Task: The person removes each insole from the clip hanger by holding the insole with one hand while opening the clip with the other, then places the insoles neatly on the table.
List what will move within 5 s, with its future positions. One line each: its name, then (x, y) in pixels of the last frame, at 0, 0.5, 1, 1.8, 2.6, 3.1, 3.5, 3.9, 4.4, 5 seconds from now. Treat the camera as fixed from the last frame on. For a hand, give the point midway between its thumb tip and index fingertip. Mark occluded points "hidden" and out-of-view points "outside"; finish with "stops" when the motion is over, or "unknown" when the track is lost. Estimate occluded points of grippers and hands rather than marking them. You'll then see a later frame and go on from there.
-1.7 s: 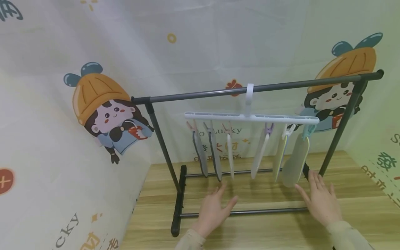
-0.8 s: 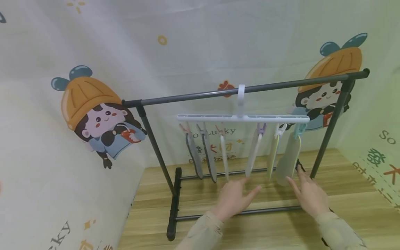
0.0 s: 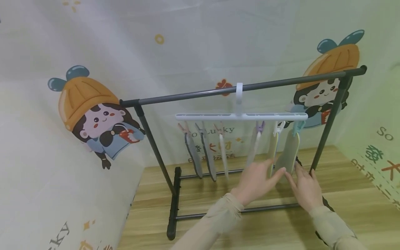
pale green insole: (289, 154) (289, 154) (289, 154) (291, 156) (293, 159) (296, 158) (296, 159) (296, 159) (294, 163) (293, 171)
left hand: (270, 160) (276, 148) (282, 138) (285, 129) (289, 127) (293, 133) (293, 136) (291, 138) (290, 138) (287, 138)
right hand: (279, 164) (281, 164) (281, 162) (279, 162) (280, 162) (281, 169) (281, 171) (281, 169) (281, 173) (285, 172)

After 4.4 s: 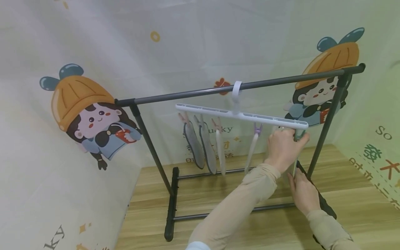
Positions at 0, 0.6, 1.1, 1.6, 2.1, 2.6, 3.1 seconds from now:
pale green insole: (293, 166) (293, 173) (301, 176) (307, 176) (305, 176) (306, 174) (317, 180)
white clip hanger: (239, 115) (240, 116) (239, 115) (240, 116) (250, 115) stops
left hand: (289, 139) (286, 138) (286, 138) (293, 138) (296, 129) (291, 131) (278, 136)
right hand: (280, 173) (284, 172) (291, 177) (298, 179) (297, 180) (298, 183) (309, 193)

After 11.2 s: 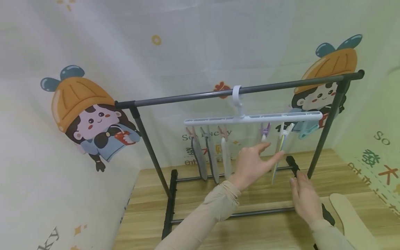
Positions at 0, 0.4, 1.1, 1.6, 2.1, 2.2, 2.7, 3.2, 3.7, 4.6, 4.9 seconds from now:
pale green insole: (277, 158) (277, 158) (277, 158) (275, 158) (274, 161) (274, 161) (274, 163) (275, 166) (279, 168) (280, 176) (280, 176)
left hand: (266, 146) (269, 143) (272, 133) (276, 129) (276, 132) (276, 133) (275, 134) (272, 135) (272, 134) stops
right hand: (284, 171) (271, 163) (265, 160) (264, 161) (263, 163) (263, 164) (264, 165) (265, 165) (270, 166) (273, 178) (275, 179)

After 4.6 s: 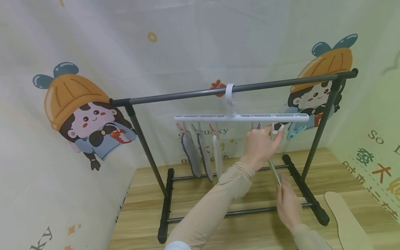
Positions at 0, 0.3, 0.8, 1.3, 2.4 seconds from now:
pale green insole: (276, 175) (276, 175) (276, 177) (279, 177) (299, 186)
white clip hanger: (238, 117) (239, 117) (250, 117) stops
left hand: (268, 129) (269, 131) (270, 135) (268, 144) (242, 162)
right hand: (269, 176) (271, 177) (271, 179) (275, 181) (298, 193)

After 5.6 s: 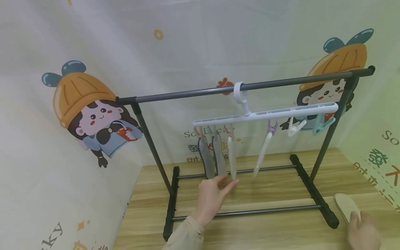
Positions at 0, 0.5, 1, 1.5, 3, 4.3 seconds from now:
pale green insole: (351, 212) (358, 226) stops
left hand: (227, 175) (232, 163) (238, 152) (239, 147) (255, 130) (268, 130)
right hand: (344, 205) (300, 182) (275, 169) (264, 164) (251, 157) (253, 155)

